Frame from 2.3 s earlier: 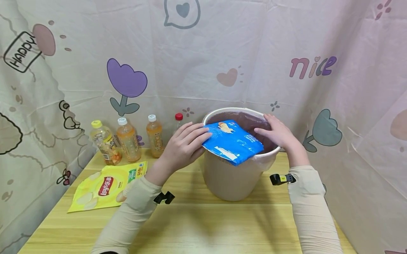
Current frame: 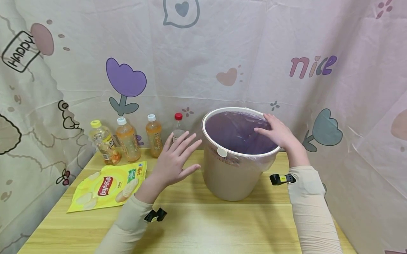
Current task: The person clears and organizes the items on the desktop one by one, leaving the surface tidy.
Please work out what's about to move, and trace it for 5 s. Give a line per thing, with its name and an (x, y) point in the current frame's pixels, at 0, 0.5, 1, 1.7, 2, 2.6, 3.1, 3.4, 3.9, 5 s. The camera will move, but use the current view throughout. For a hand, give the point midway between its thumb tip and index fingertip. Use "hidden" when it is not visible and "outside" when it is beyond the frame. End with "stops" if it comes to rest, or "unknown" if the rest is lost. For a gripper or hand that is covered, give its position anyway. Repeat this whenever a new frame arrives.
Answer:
left hand: (196, 154) (176, 159) (160, 158) (146, 165) (142, 172) (137, 177) (137, 177) (136, 177) (133, 176) (123, 172)

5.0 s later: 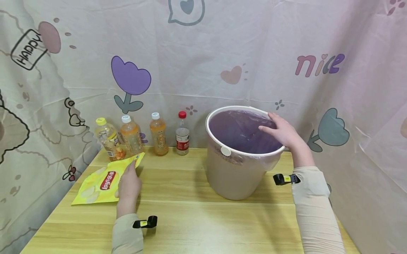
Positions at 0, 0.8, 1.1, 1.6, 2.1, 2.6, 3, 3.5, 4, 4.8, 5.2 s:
yellow Lay's chip bag: (109, 181) (100, 168) (100, 158) (112, 143) (138, 131) (158, 127) (171, 125) (193, 132) (208, 140) (228, 140) (236, 139)
left hand: (127, 170) (114, 159) (114, 153) (124, 148) (143, 149) (156, 150) (161, 149) (172, 150) (184, 149) (198, 135) (208, 137)

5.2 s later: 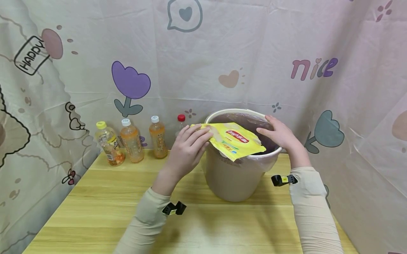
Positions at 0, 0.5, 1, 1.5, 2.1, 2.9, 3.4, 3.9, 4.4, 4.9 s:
yellow Lay's chip bag: (233, 140) (239, 143) (227, 146) hidden hidden hidden hidden hidden hidden hidden
left hand: (206, 139) (219, 145) (222, 148) (217, 149) (196, 152) (179, 139) (178, 131) stops

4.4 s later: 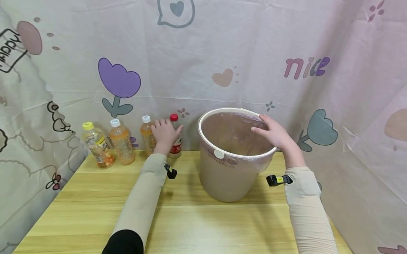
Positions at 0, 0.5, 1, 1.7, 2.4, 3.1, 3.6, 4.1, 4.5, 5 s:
clear bottle with red cap: (176, 138) (177, 139) (178, 140) (178, 144) (174, 145) (172, 140) (174, 131) (181, 122) (189, 121) (205, 125)
left hand: (170, 126) (171, 129) (174, 133) (173, 137) (167, 136) (161, 134) (163, 126) (168, 122) (177, 123) (193, 131)

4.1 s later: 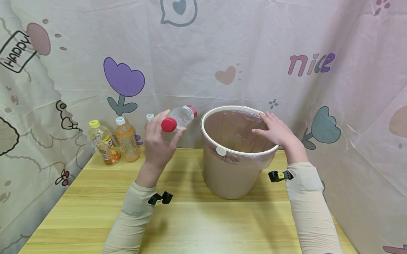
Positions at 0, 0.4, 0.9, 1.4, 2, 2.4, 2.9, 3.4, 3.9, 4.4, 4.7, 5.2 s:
clear bottle with red cap: (181, 117) (189, 115) (205, 118) (212, 122) (216, 121) (218, 123) (222, 126) hidden hidden hidden hidden hidden
left hand: (171, 120) (180, 120) (195, 128) (202, 130) (206, 128) (207, 128) (208, 132) (205, 138) (196, 140) (179, 147) (167, 146) (151, 140)

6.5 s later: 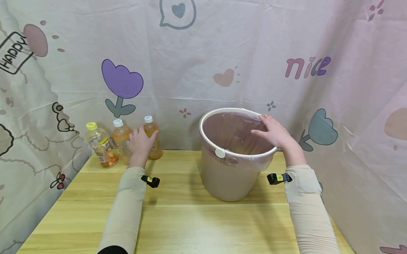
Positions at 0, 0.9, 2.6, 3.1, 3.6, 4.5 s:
orange bottle with white cap: (153, 138) (154, 138) (162, 147) (166, 147) (169, 143) (176, 130)
left hand: (144, 129) (145, 127) (156, 141) (160, 142) (163, 140) (169, 129)

